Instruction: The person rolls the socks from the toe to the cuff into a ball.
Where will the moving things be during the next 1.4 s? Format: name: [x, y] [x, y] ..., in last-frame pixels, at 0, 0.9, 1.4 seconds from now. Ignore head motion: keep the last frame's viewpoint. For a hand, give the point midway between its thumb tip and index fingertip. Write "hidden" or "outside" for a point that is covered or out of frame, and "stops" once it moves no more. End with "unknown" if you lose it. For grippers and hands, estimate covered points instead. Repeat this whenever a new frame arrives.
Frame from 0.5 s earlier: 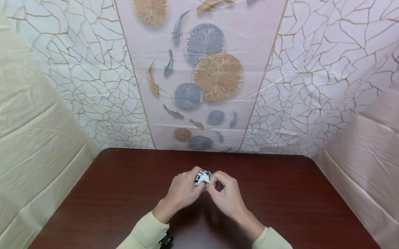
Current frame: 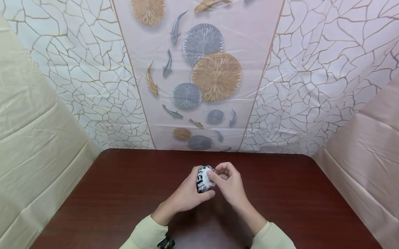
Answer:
black and white rolled socks: [204, 179] [207, 189] [206, 193]
left hand: [214, 177] [207, 183] [205, 185]
right hand: [215, 171] [212, 175] [211, 180]

